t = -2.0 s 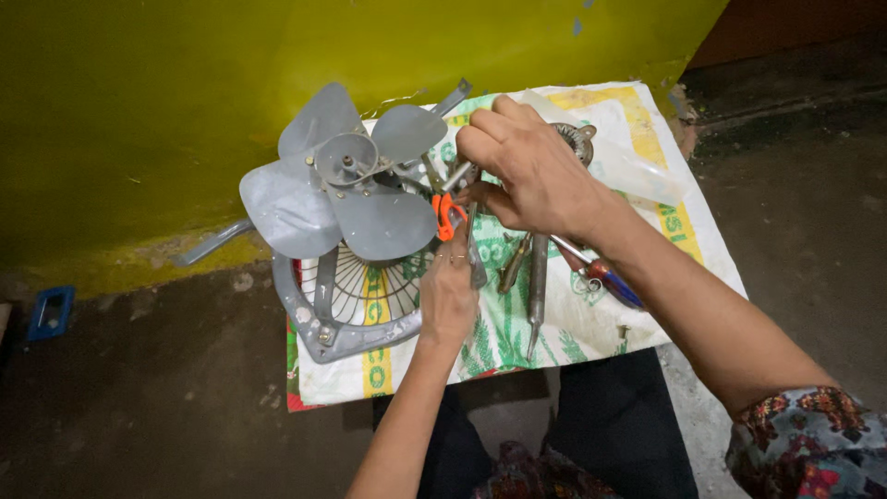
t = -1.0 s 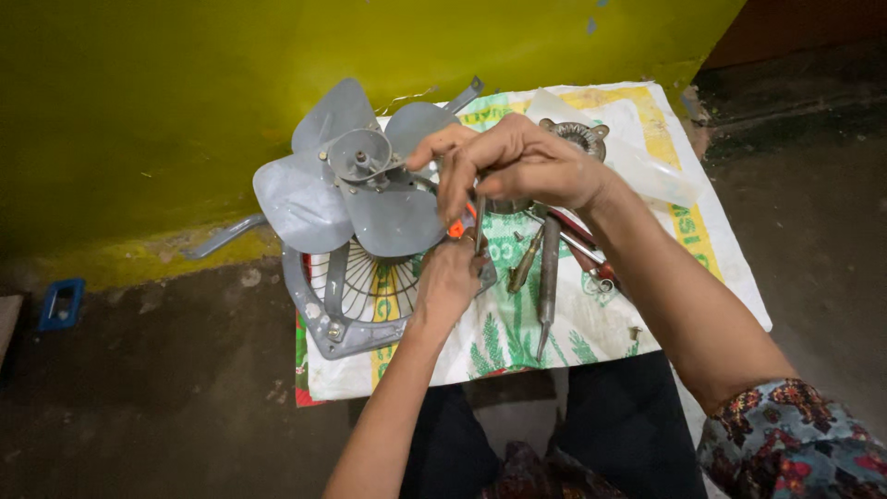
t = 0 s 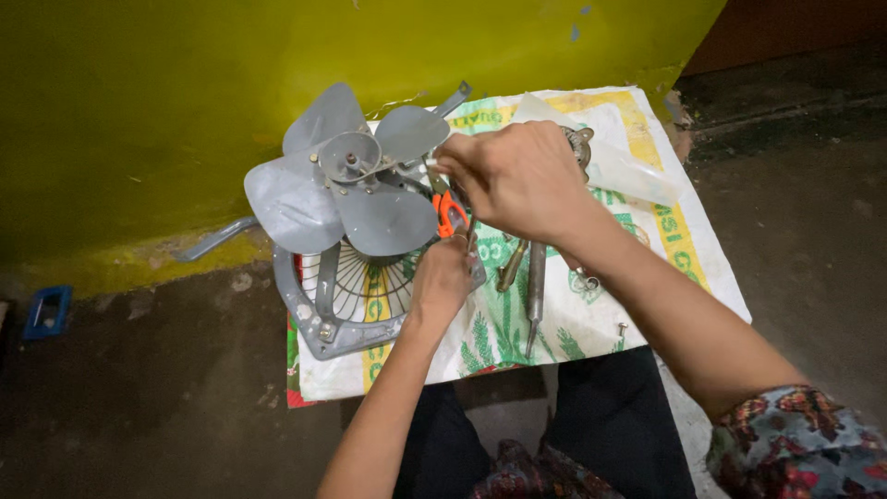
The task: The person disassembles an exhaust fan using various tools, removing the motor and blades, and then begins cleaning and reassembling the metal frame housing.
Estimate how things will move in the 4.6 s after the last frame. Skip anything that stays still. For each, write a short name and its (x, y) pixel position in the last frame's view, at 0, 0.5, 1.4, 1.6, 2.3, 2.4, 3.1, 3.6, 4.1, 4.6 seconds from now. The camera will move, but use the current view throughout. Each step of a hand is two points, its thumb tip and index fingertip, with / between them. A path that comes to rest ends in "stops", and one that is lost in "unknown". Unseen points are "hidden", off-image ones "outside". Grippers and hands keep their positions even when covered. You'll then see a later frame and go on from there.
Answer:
T-handle socket wrench: (471, 225) (487, 212) (485, 158) (496, 152) (508, 159) (510, 167) (545, 189) (573, 200) (563, 204) (563, 204)
left hand: (466, 255)/(469, 236) (471, 251)/(471, 245) (484, 232)/(484, 224) (502, 219)/(503, 213) (500, 265)/(507, 247) (501, 264)/(508, 246) (496, 255)/(502, 219) (496, 240)/(500, 195) (490, 254)/(497, 211) (484, 251)/(484, 252)
right hand: (444, 164)/(458, 161) (457, 168)/(458, 124) (511, 122)/(513, 63) (483, 179)/(477, 164) (517, 181)/(521, 165) (516, 183)/(517, 158) (513, 177)/(514, 161) (509, 188)/(512, 171) (513, 231)/(512, 220) (506, 277)/(506, 265)

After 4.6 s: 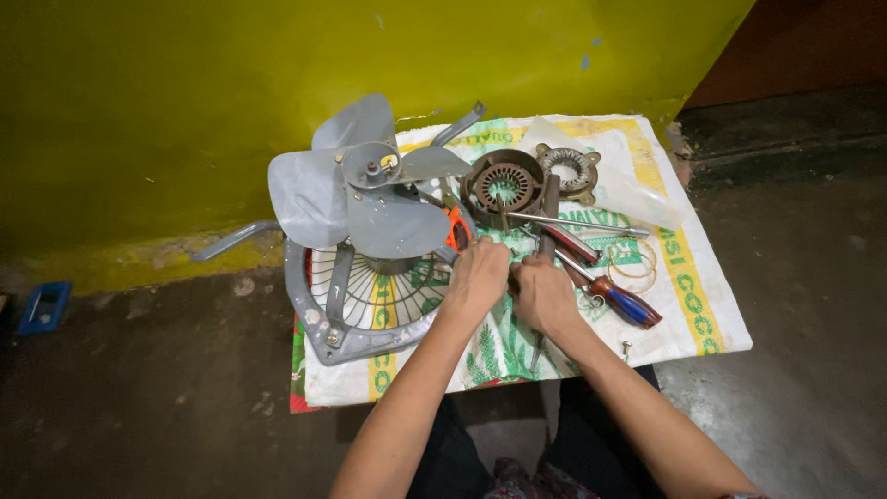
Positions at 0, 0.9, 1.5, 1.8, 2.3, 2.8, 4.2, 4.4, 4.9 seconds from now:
fan motor with gray blades: (371, 183) (371, 183) (371, 185) (372, 179) (346, 177) (347, 195) (259, 420) stops
gray fan frame with wire grille: (376, 281) (376, 281) (378, 285) (380, 280) (367, 277) (462, 233) (459, 221) (458, 222) (454, 216)
orange-handled scissors: (456, 222) (456, 222) (456, 222) (469, 213) (491, 233) (546, 263) (535, 245) stops
left hand: (496, 264)/(496, 265) (496, 258)/(480, 221) (444, 229)/(443, 226) (428, 221)/(445, 230) (412, 216)/(426, 234) (431, 158)/(471, 179) (455, 251)/(453, 251) (451, 256)/(472, 278) (478, 256)/(472, 278)
right hand: (517, 290)/(516, 278) (514, 255)/(518, 244) (504, 253)/(516, 236) (495, 261)/(478, 236) (514, 270)/(523, 257) (553, 284)/(558, 267) (519, 165)/(511, 164) (519, 162)/(505, 157) (550, 183)/(562, 159)

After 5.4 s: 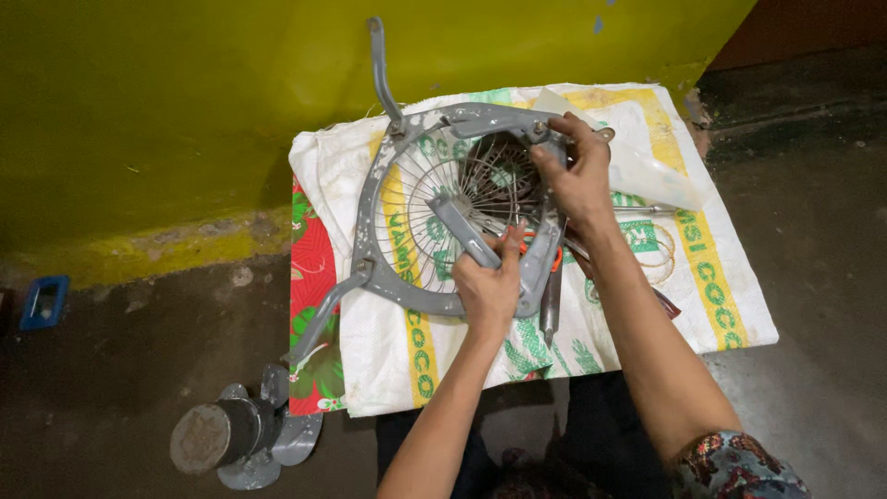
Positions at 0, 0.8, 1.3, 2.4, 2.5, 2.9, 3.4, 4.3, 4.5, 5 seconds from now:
gray fan frame with wire grille: (457, 205) (453, 207) (451, 208) (449, 198) (447, 199) (444, 204) (444, 203) (431, 221) (433, 215) (453, 206)
white printed sack: (527, 340) (527, 340) (527, 340) (527, 340) (527, 340) (527, 340) (513, 323) (532, 317) stops
left hand: (521, 231)/(511, 262) (533, 265)/(523, 262) (532, 271)/(521, 266) (505, 233)/(497, 209) (510, 232)/(501, 211) (514, 230)/(497, 220) (517, 370)/(490, 328) (462, 261)/(426, 229) (504, 271)/(498, 233) (550, 223)/(556, 204)
right hand: (531, 156)/(550, 121) (544, 141)/(538, 127) (551, 151)/(545, 134) (536, 249)/(532, 231) (529, 268)/(522, 239) (528, 283)/(525, 267) (533, 271)/(536, 259) (539, 223)/(539, 221) (526, 242)/(528, 221) (552, 231)/(548, 213)

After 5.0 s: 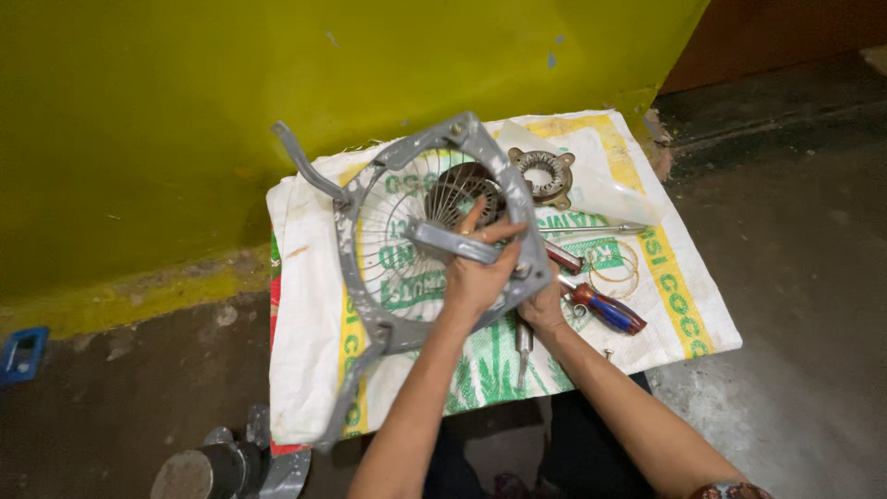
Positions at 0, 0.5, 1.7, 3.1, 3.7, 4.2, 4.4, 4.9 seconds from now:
gray fan frame with wire grille: (427, 233) (443, 225) (436, 216) (377, 169) (428, 185) (428, 201) stops
left hand: (518, 246)/(521, 227) (550, 207)/(499, 177) (491, 270)/(469, 241) (253, 264)/(266, 252) (331, 238)/(336, 223) (329, 243)/(340, 228) (332, 241)/(335, 232) (347, 236)/(336, 240)
right hand: (523, 252)/(520, 235) (517, 257)/(514, 253) (527, 243)/(523, 240) (532, 239)/(523, 234) (543, 295)/(547, 282) (546, 294)/(547, 280) (548, 287)/(548, 272) (546, 302)/(540, 279)

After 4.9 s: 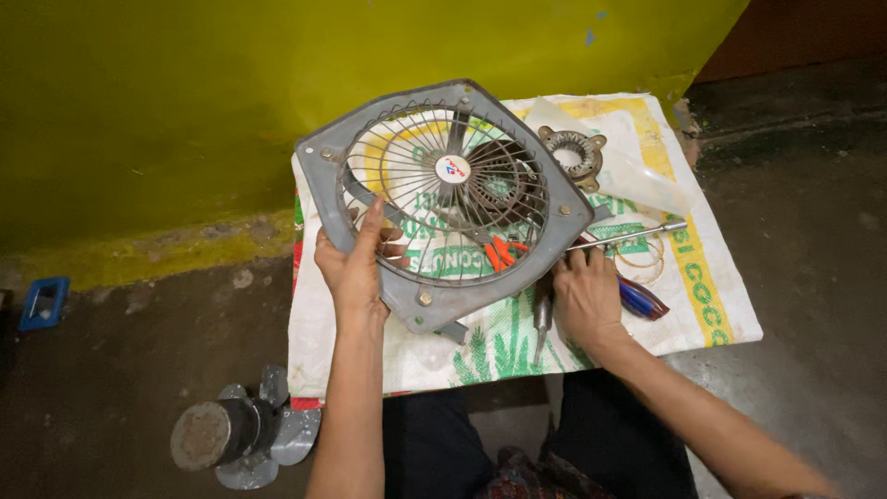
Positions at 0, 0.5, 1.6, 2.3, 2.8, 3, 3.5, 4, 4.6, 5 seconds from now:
reddish-brown sandpaper strip: hidden hidden hidden hidden hidden hidden hidden (573, 283) (549, 244) (530, 213)
left hand: (379, 202)/(366, 207) (384, 210)/(357, 217) (383, 210)/(353, 213) (383, 211)/(353, 211) (381, 209)/(352, 213) (383, 210)/(354, 212) (388, 208)/(354, 214) (392, 207)/(353, 208) (390, 204)/(339, 203) (433, 211)/(340, 179)
right hand: (567, 286)/(563, 263) (572, 292)/(570, 269) (575, 273)/(572, 266) (577, 279)/(585, 268) (576, 281)/(584, 255) (577, 289)/(587, 276) (586, 287)/(585, 274) (605, 279)/(613, 256) (567, 307)/(576, 277) (585, 290)/(586, 280)

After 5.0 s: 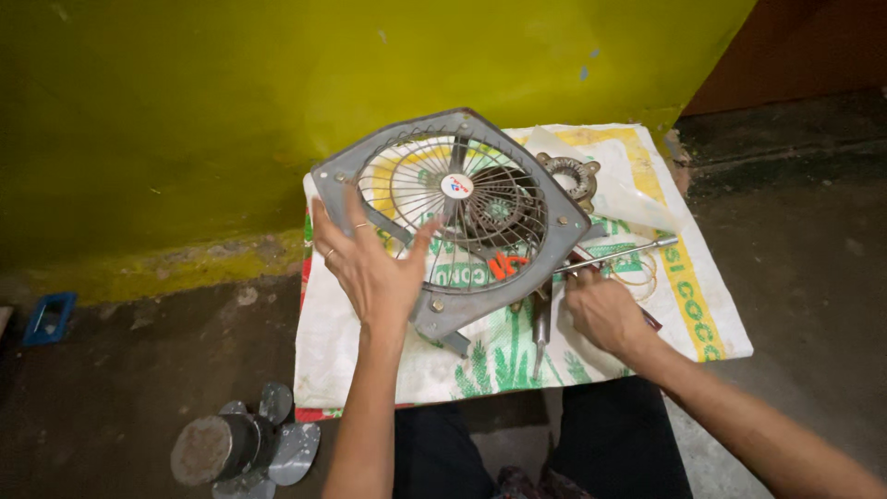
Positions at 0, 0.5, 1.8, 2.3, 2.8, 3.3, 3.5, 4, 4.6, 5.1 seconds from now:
gray fan frame with wire grille: (456, 191) (454, 196) (429, 220) (424, 217) (485, 180) (491, 178) stops
reddish-brown sandpaper strip: (528, 229) (502, 188) (494, 253) (531, 179) (596, 166) (540, 166) (516, 174) (494, 211) (493, 213) (474, 220)
left hand: (439, 226)/(354, 196) (506, 270)/(441, 182) (432, 227)/(371, 174) (359, 194)/(308, 200) (433, 160)/(368, 147) (440, 180)/(364, 181) (462, 175)/(360, 173) (466, 178)/(368, 167) stops
right hand: (581, 304)/(581, 295) (527, 200)/(523, 192) (524, 277)/(490, 248) (536, 184)/(535, 190) (598, 159)/(598, 174) (556, 187)/(546, 172) (546, 204)/(517, 170) (519, 248)/(488, 207) (525, 246)/(491, 213) (498, 248)/(474, 215)

